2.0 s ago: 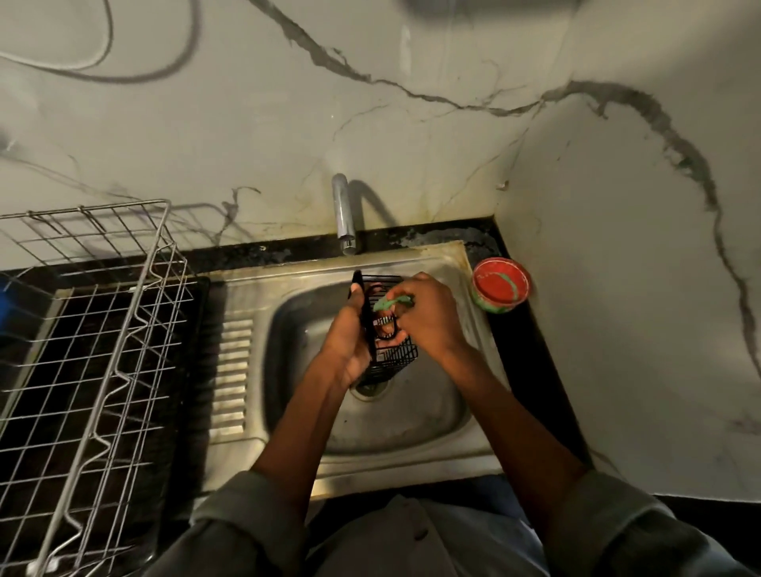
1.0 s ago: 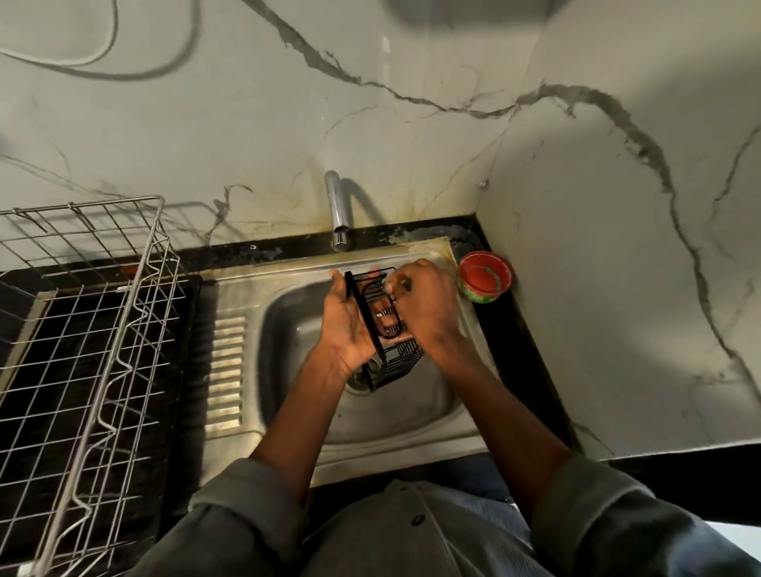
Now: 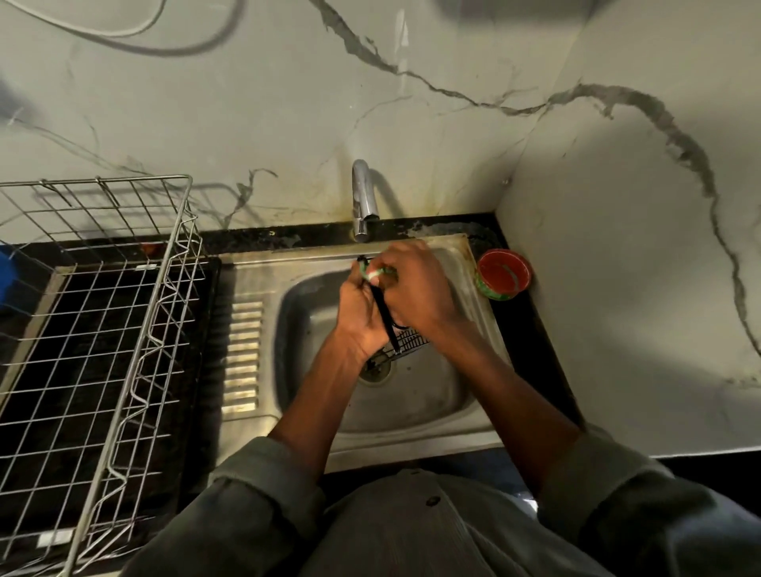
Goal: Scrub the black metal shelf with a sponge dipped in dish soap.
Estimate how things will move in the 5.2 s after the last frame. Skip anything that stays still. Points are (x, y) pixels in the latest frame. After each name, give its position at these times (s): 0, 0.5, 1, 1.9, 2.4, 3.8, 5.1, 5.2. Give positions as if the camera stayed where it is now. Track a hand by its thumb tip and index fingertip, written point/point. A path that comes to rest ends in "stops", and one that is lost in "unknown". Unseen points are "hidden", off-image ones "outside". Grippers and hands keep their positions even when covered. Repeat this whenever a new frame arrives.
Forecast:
black wire shelf: (390, 319) (389, 315) (382, 308) (392, 309) (407, 310) (395, 326) (392, 308) (396, 307)
green sponge: (376, 274) (385, 268) (384, 279) (408, 285) (423, 280) (384, 281) (415, 288) (424, 268)
left hand: (368, 264)/(405, 268) (364, 264)/(400, 269) (343, 265)/(390, 263) (357, 264)/(408, 268) (370, 265)/(419, 271) (370, 267)/(402, 269) (352, 264)/(404, 264) (352, 266)/(407, 264)
right hand: (383, 283)/(370, 270) (389, 274)/(379, 262) (389, 271)/(385, 261) (421, 290)/(415, 276) (427, 283)/(422, 274) (381, 293)/(369, 281) (408, 296)/(402, 276) (424, 282)/(425, 254)

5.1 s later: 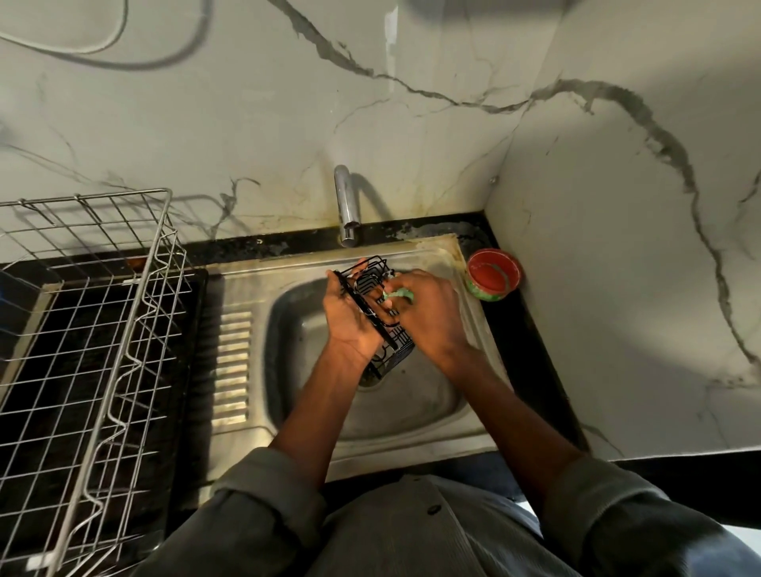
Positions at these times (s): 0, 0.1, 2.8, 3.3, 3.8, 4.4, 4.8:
black wire shelf: (377, 315) (381, 314) hidden hidden (390, 315) (366, 306) (353, 301)
green sponge: (398, 294) (407, 273) (360, 249) (342, 264) (364, 254) (377, 290) (368, 297)
right hand: (392, 303)/(385, 282) (408, 288)/(408, 259) (367, 256)/(353, 235) (352, 274)/(344, 262) (367, 253)/(360, 244) (400, 305)/(379, 286) (385, 312)/(369, 297)

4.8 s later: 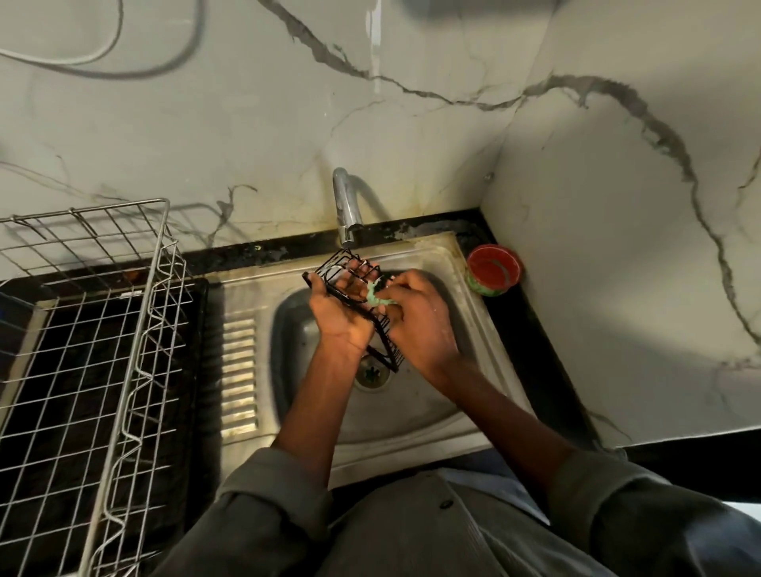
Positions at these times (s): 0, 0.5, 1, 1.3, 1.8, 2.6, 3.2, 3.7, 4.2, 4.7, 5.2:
black wire shelf: (359, 302) (356, 296) (375, 300) (388, 299) (402, 303) (404, 291) (425, 288) (435, 281) (436, 280) (437, 285) (436, 293)
green sponge: (376, 297) (365, 303) (390, 308) (408, 310) (486, 295) (486, 265) hidden hidden (484, 260) stops
left hand: (317, 271)/(363, 269) (330, 265)/(369, 264) (341, 274)/(376, 269) (349, 274)/(387, 265) (365, 271)/(396, 268) (373, 263)/(409, 260) (435, 263)/(443, 265) (454, 267)/(455, 255) (463, 264)/(464, 256) (456, 263)/(455, 263) (444, 263)/(449, 266)
right hand: (393, 312)/(377, 298) (375, 315)/(355, 299) (397, 311)/(384, 304) (417, 308)/(403, 303) (489, 293)/(487, 292) (492, 277)/(483, 261) (484, 261)/(491, 260) (465, 273)/(478, 264) (484, 258)/(482, 258) (478, 259)/(483, 257) (487, 250)/(489, 248)

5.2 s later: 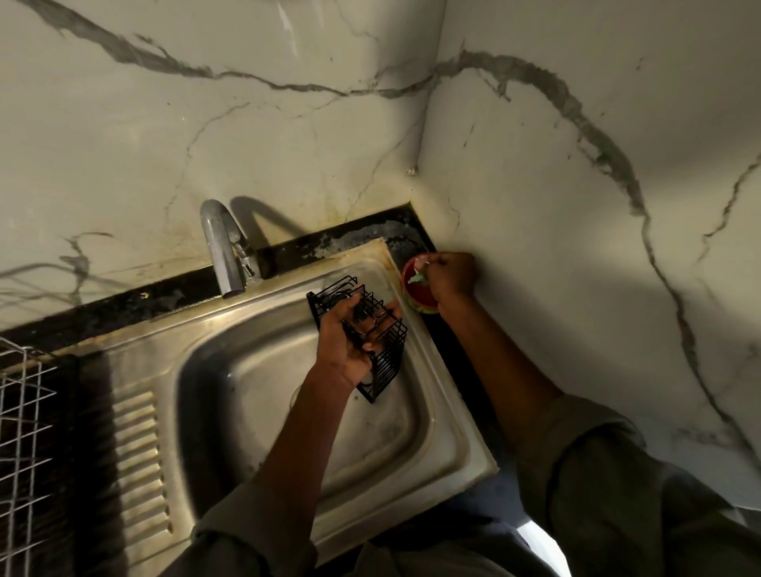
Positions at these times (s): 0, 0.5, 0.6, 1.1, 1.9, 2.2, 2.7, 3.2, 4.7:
black wire shelf: (363, 334) (337, 368) (331, 375) (301, 400) (269, 394) (277, 393) (275, 391) (279, 393) (280, 365)
green sponge: (417, 276) (369, 328) (361, 338) (322, 365) (278, 418) (287, 407) (285, 403) (298, 404) (281, 429)
left hand: (368, 298)/(375, 297) (323, 328)/(343, 318) (304, 326)/(339, 323) (240, 361)/(302, 345) (218, 349)/(280, 332) (217, 354)/(278, 328) (193, 370)/(270, 328) (196, 377)/(258, 333) (236, 335)/(303, 327)
right hand: (419, 266)/(422, 261) (354, 343)/(351, 318) (351, 347)/(347, 331) (334, 372)/(319, 335) (291, 420)/(270, 413) (301, 403)/(279, 383) (304, 408)/(282, 396) (314, 409)/(298, 387) (300, 429)/(277, 438)

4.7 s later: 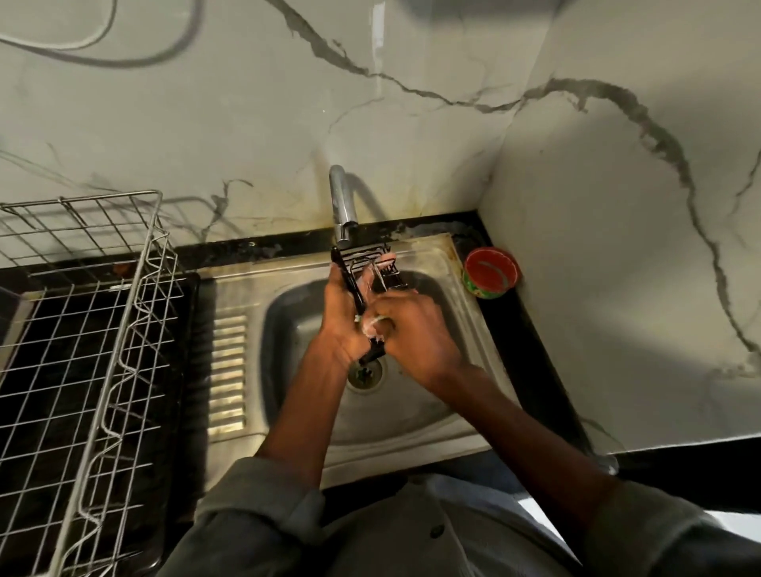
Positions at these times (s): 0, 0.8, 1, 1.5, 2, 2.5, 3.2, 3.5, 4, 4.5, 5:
black wire shelf: (370, 292) (385, 303) (374, 306) (389, 304) (375, 291) (406, 306) (403, 301) (386, 256) (395, 316) (406, 317) (406, 312)
green sponge: (373, 325) (379, 248) (392, 309) (401, 272) (394, 317) (440, 282) (425, 259) (366, 276) (378, 256) (395, 264) (405, 268)
left hand: (345, 257)/(391, 267) (338, 249)/(388, 257) (328, 258)/(381, 267) (347, 254)/(402, 265) (329, 268)/(380, 263) (406, 263)/(415, 273) (371, 250)/(406, 259) (366, 248)/(385, 256) (369, 254)/(409, 252) (379, 246)/(415, 260) (406, 277)/(407, 264)
right hand: (387, 330)/(370, 330) (393, 259)/(379, 242) (415, 315)/(395, 304) (420, 285)/(403, 269) (408, 326)/(393, 314) (445, 288)/(430, 281) (439, 260)/(424, 242) (368, 278)/(360, 270) (392, 266)/(383, 237) (403, 254)/(398, 251) (406, 257)/(406, 253)

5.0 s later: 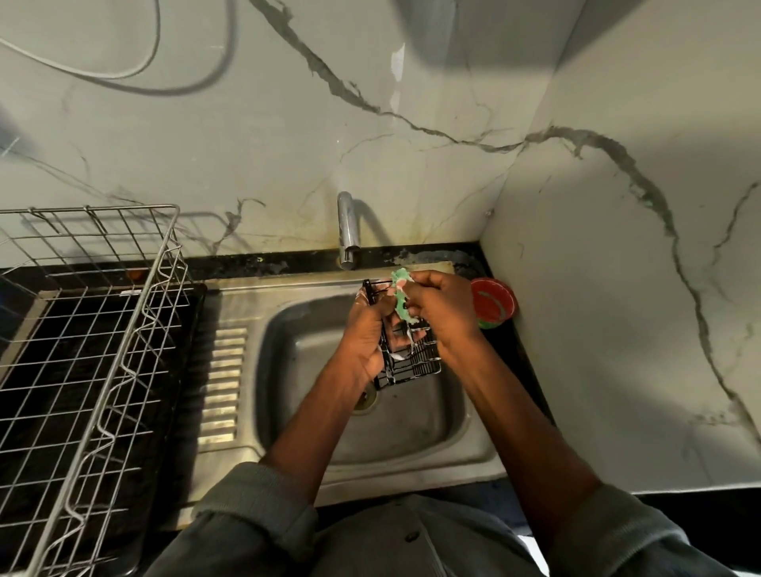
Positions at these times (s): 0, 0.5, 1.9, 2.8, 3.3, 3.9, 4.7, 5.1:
black wire shelf: (401, 335) (383, 341) (407, 339) (373, 353) (369, 342) (363, 346) (392, 326) (382, 324)
green sponge: (402, 294) (381, 298) (420, 282) (408, 281) (398, 296) (389, 304) (333, 322) (353, 330)
left hand: (403, 302)/(405, 290) (334, 266)/(366, 294) (367, 278)/(413, 293) (352, 289)/(388, 299) (333, 293)/(376, 294) (333, 297)/(379, 299) (327, 325)/(347, 311) (319, 317)/(341, 299)
right hand: (403, 283)/(404, 279) (395, 310)/(387, 291) (431, 290)/(418, 281) (416, 288)/(410, 282) (408, 304)/(395, 286) (400, 315)/(388, 292) (342, 324)/(337, 316) (362, 338)/(354, 330)

